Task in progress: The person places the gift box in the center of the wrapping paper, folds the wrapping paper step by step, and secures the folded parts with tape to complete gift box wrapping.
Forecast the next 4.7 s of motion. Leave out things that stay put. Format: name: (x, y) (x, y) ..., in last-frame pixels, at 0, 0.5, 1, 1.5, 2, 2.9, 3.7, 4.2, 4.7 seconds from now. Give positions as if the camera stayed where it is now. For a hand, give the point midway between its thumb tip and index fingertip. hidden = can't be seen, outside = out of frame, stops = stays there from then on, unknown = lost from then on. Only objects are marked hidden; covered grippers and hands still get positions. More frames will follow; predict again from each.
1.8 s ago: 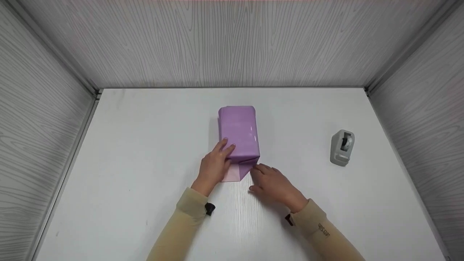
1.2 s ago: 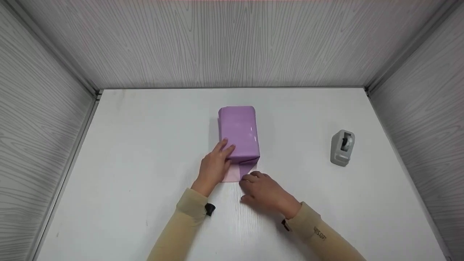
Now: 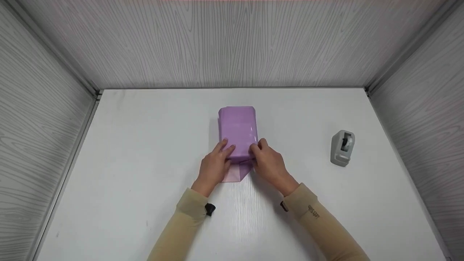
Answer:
left hand: (230, 149) (230, 149) (229, 149) (230, 149) (229, 151) (217, 156) stops

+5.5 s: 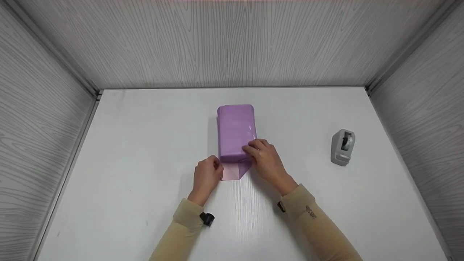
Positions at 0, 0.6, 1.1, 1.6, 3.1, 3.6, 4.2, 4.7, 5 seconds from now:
left hand: (217, 162) (217, 166) (215, 173) (216, 170) (216, 157) (219, 160) (227, 162) (229, 165) (232, 167)

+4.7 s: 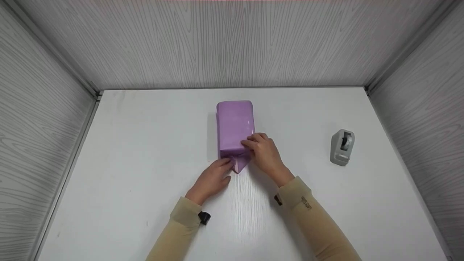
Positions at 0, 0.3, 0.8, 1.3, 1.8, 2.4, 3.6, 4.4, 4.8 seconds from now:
left hand: (229, 165) (232, 167) (232, 168) (232, 169) (233, 173) (234, 178) (239, 185) (236, 177) (237, 171)

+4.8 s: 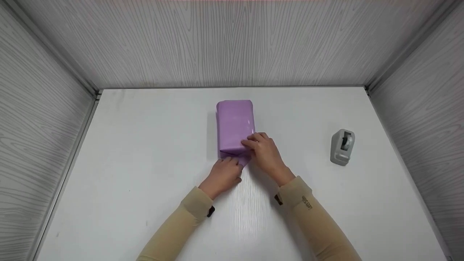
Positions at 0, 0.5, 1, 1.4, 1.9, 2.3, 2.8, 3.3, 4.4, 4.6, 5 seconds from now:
left hand: (237, 171) (238, 164) (239, 162) (238, 160) (236, 158) (237, 157) (236, 153) (236, 149) (229, 146) stops

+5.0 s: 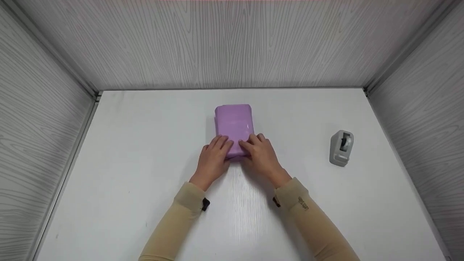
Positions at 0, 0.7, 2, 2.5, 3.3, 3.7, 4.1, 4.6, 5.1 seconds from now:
right hand: (236, 145) (236, 146) (256, 141) (308, 143) (348, 149) (342, 151) (342, 150) (344, 151) (342, 156)

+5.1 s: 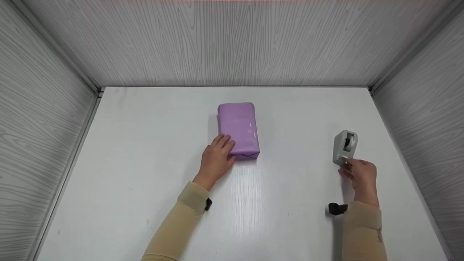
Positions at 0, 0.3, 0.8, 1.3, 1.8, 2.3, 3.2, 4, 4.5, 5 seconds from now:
piece of clear tape: (345, 157) (345, 159) (345, 163) (345, 163) (345, 163) (346, 162) (345, 162) (267, 166) (241, 164) (236, 158)
right hand: (345, 156) (343, 159) (342, 162) (341, 161) (342, 161) (344, 161) (341, 161) (266, 161) (240, 162) (235, 157)

